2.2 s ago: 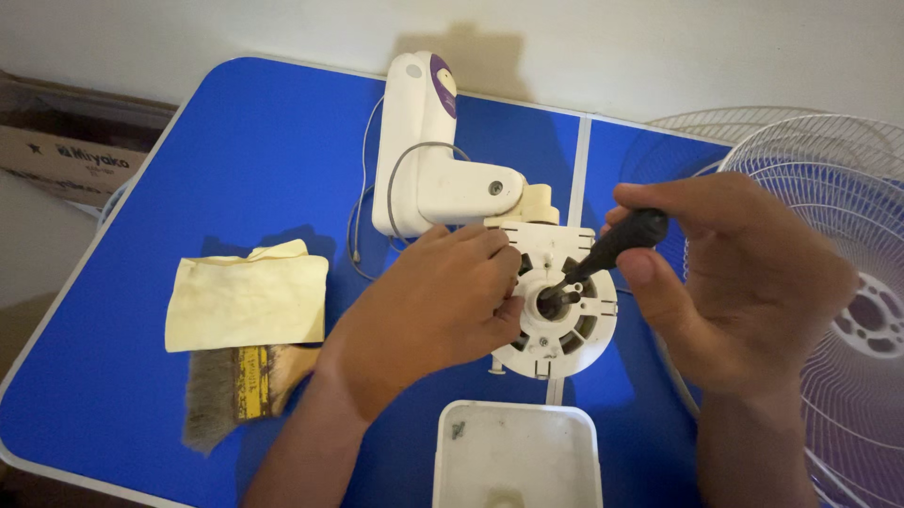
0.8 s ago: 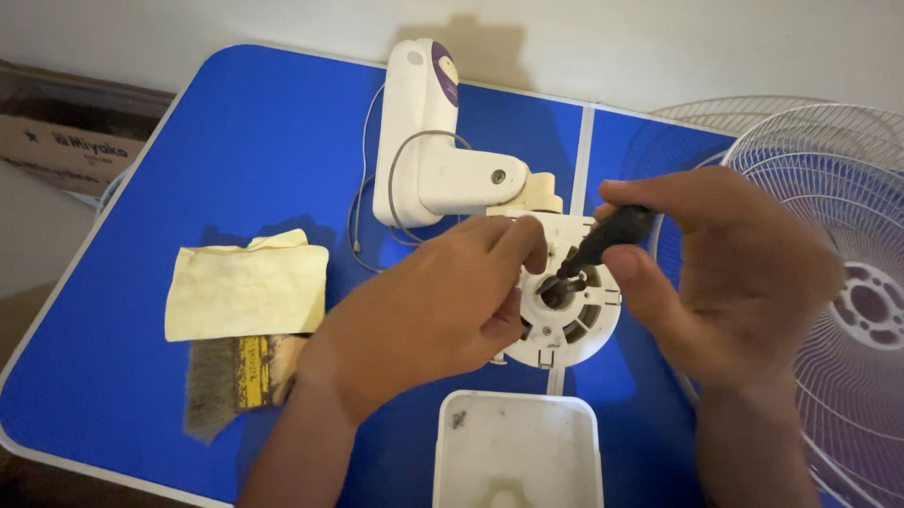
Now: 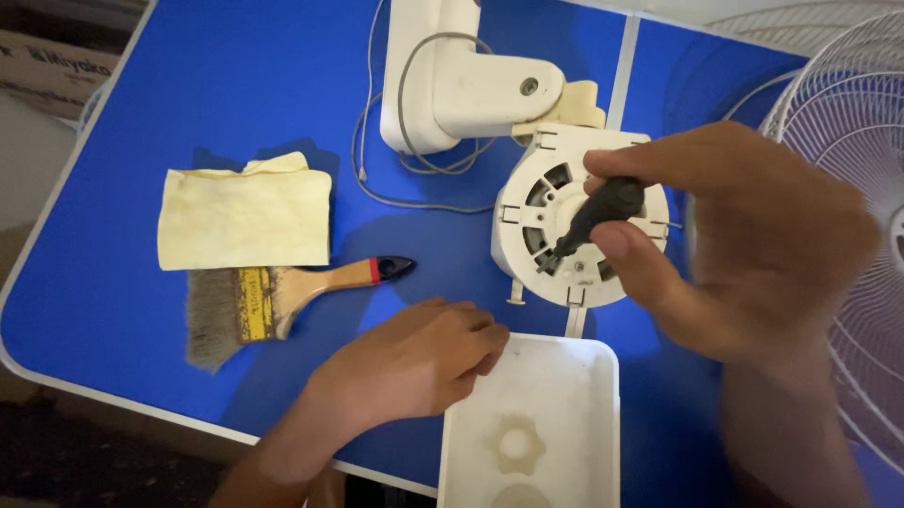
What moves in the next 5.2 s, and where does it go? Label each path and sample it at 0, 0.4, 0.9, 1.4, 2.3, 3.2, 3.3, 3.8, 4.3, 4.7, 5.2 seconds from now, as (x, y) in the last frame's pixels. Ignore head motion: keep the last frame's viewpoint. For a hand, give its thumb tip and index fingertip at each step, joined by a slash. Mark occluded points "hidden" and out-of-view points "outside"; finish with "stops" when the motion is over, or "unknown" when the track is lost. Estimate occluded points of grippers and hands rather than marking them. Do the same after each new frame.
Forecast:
black-handled screwdriver: (593, 217) (604, 217) (660, 231) (651, 249) (631, 284) (619, 273) (633, 265) (693, 200) (689, 182) stops
white fan motor housing with mounting arm: (576, 214) (576, 214) (576, 214) (576, 214) (576, 214) (576, 214) (581, 217) (583, 218) (582, 189) (579, 191) (583, 181)
left hand: (473, 373)/(477, 367) (469, 378)/(501, 355) (514, 347)/(491, 318) (574, 192)/(618, 180) (607, 316)/(606, 291) (585, 316)/(600, 196) (572, 295)/(619, 98) (523, 298)/(602, 111) (532, 271)/(605, 75) (529, 276)/(572, 87) (544, 276)/(560, 64)
right hand: (601, 229)/(628, 157) (610, 224)/(645, 152) (672, 246)/(709, 172) (651, 279)/(676, 201) (654, 308)/(674, 261) (697, 276)/(689, 271) (714, 263)/(685, 247) (625, 285)/(659, 155) (623, 262)/(659, 117) (617, 270)/(658, 155) (628, 263)/(662, 155)

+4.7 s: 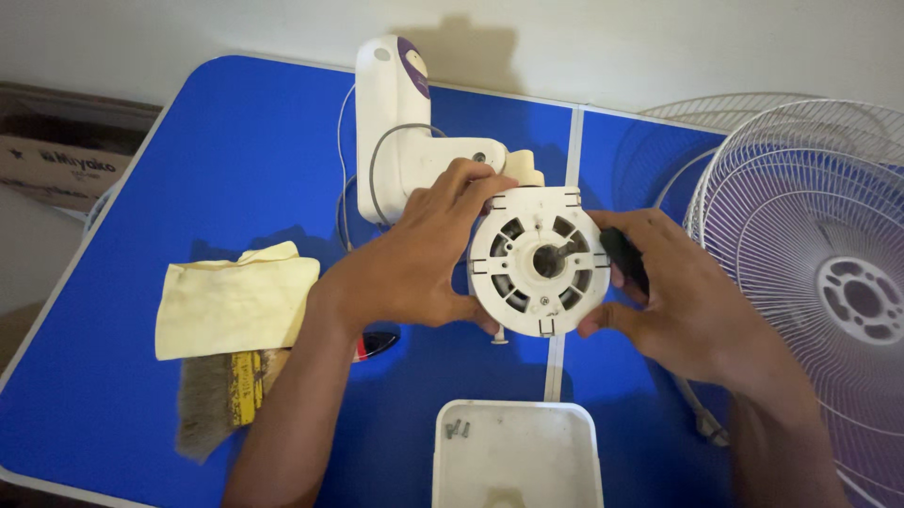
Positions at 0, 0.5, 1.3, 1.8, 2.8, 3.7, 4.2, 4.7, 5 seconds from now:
black-handled screwdriver: (621, 254) (624, 257) (611, 223) (620, 218) (668, 209) (641, 217) (644, 224) (672, 276) (653, 280)
white fan motor housing with mounting arm: (538, 261) (541, 253) (540, 258) (545, 253) (583, 243) (554, 248) stops
left hand: (496, 341)/(515, 187) (507, 342)/(503, 171) (509, 210)/(487, 213) (484, 224)/(498, 211) (566, 324)/(531, 196) (558, 319)/(478, 214) (561, 322)/(536, 265) (573, 344)/(534, 261) (575, 327)/(544, 271)
right hand: (575, 330)/(597, 230) (583, 324)/(601, 230) (570, 202)/(578, 213) (584, 197)/(583, 208) (641, 184)/(632, 203) (607, 195)/(598, 206) (615, 199)/(599, 213) (718, 278)/(672, 262) (649, 280)/(636, 267)

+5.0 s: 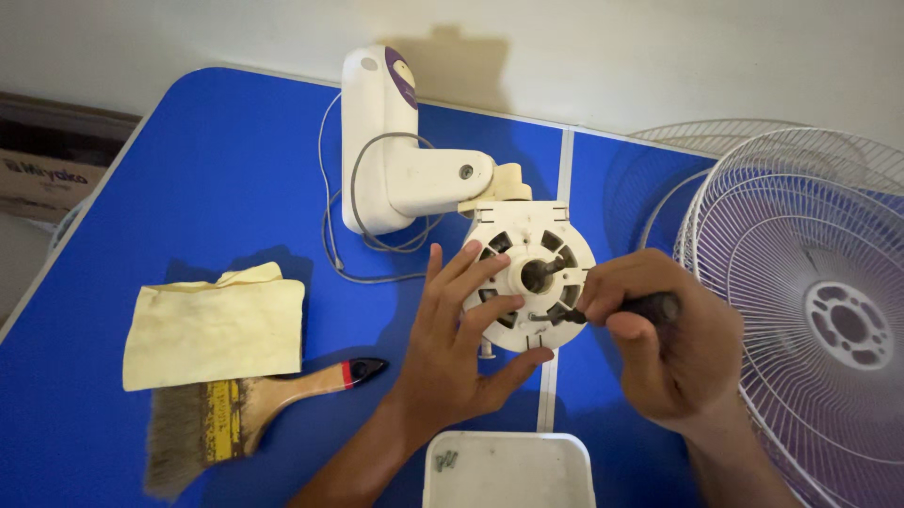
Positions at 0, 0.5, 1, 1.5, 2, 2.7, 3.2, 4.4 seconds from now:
black-handled screwdriver: (621, 310) (608, 312) (608, 317) (568, 313) (566, 328) (574, 314) (587, 326) (574, 335)
left hand: (550, 353)/(518, 297) (553, 356)/(522, 302) (548, 352)/(523, 300) (532, 329)/(531, 309) (542, 355)/(532, 310) (538, 358)/(534, 317) (540, 360)/(531, 315) (543, 365)/(536, 317)
right hand: (616, 312)/(606, 297) (594, 303)/(596, 301) (567, 325)/(583, 305) (549, 328)/(578, 285) (566, 340)/(556, 314) (564, 320)/(560, 299) (612, 336)/(554, 316) (591, 360)/(576, 317)

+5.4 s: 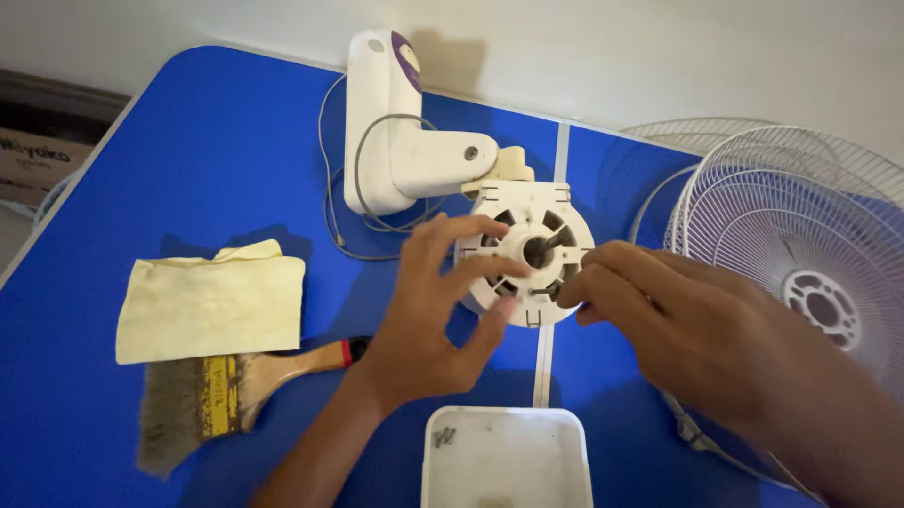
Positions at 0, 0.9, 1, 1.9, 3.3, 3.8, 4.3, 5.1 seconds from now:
black-handled screwdriver: (555, 291) (546, 290) (540, 294) (553, 288) (551, 314) (584, 269) (591, 308) (592, 324)
left hand: (511, 307)/(524, 274) (544, 308)/(541, 286) (541, 311)/(541, 290) (555, 346)/(512, 211) (546, 331)/(535, 224) (493, 283)/(521, 226) (551, 310)/(565, 288) (537, 309)/(541, 299)
right hand: (623, 325)/(585, 291) (592, 311)/(565, 270) (588, 316)/(557, 279) (605, 335)/(596, 299) (526, 331)/(536, 305) (554, 297)/(569, 241) (569, 341)/(589, 284) (597, 295)/(572, 276)

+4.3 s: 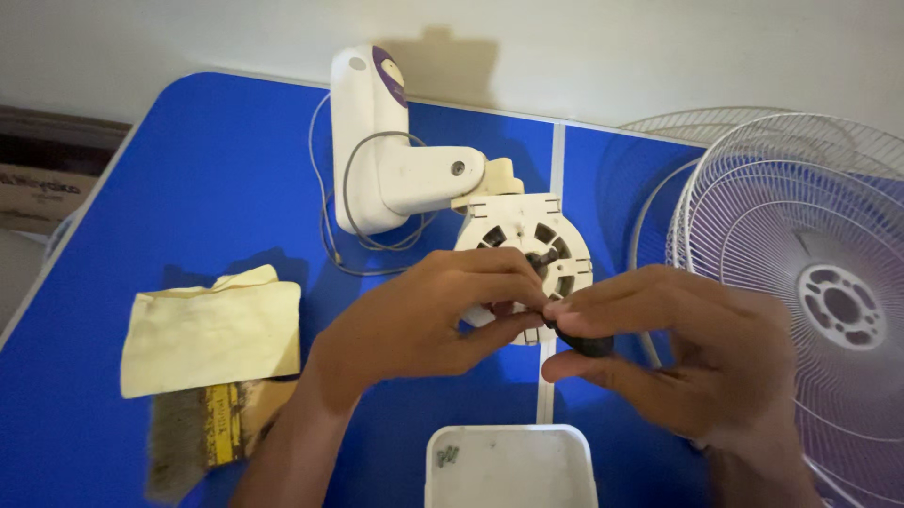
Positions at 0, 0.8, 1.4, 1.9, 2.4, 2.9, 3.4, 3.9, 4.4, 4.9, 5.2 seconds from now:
black-handled screwdriver: (579, 336) (582, 351) (574, 320) (575, 326) (574, 321) (542, 316) (572, 313) (575, 318) (576, 320) (591, 335) (589, 339)
left hand: (541, 335)/(555, 312) (529, 332)/(532, 322) (534, 331)/(527, 318) (533, 327)/(521, 314) (528, 335)/(546, 306) (535, 336)/(541, 315) (532, 328)/(546, 298) (533, 328)/(548, 297) (535, 327)/(541, 299) stops
right hand: (558, 371)/(576, 312) (588, 318)/(559, 302) (572, 323)/(591, 281) (545, 356)/(568, 301) (551, 330)/(570, 292) (585, 318)/(565, 308) (558, 338)/(584, 281) (556, 334)/(576, 292) (560, 318)/(575, 284) (596, 312)/(569, 296) (618, 332)/(561, 314)

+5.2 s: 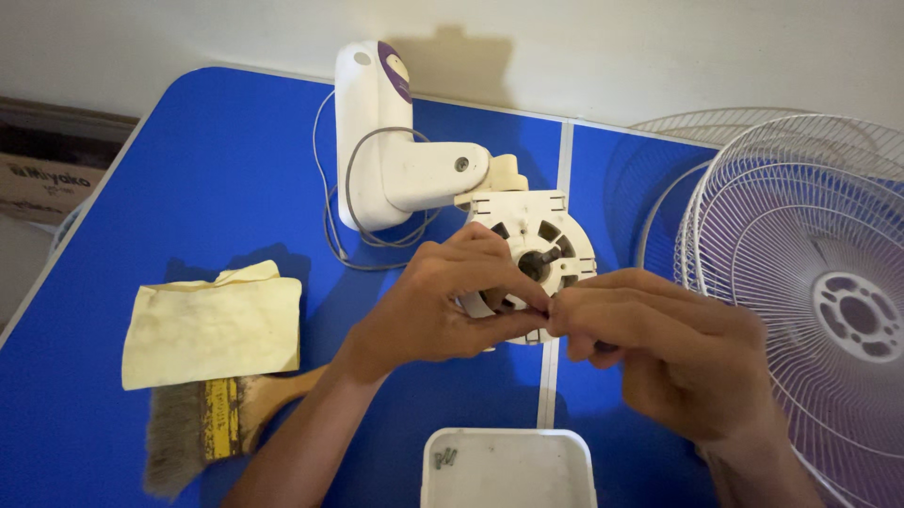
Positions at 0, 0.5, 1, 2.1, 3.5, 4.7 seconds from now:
black-handled screwdriver: (596, 343) (568, 300) (589, 336) (582, 325) hidden (584, 312)
left hand: (540, 330)/(543, 304) (538, 319)/(539, 295) (543, 327)/(538, 308) (522, 300)/(550, 301) (537, 317)/(553, 306) (563, 329)/(553, 297)
right hand: (626, 337)/(567, 317) (570, 357)/(578, 280) (607, 312)/(578, 293) (565, 352)/(577, 298) (601, 331)/(568, 348) (585, 311)/(605, 281)

